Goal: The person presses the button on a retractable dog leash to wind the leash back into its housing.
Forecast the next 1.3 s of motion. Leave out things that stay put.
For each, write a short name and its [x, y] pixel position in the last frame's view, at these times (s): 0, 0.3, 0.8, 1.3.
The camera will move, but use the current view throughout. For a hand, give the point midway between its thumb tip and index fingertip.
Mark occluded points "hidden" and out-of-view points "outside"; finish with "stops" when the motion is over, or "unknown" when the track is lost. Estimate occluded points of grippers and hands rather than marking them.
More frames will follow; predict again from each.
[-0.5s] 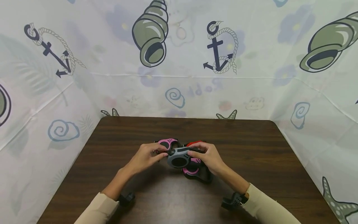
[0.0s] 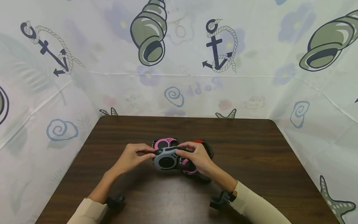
gray and black retractable dog leash: [171, 159] [162, 162] [156, 166] [156, 169]
left hand: [150, 155] [142, 158] [138, 162] [138, 162]
right hand: [172, 150] [164, 152] [157, 155] [157, 157]

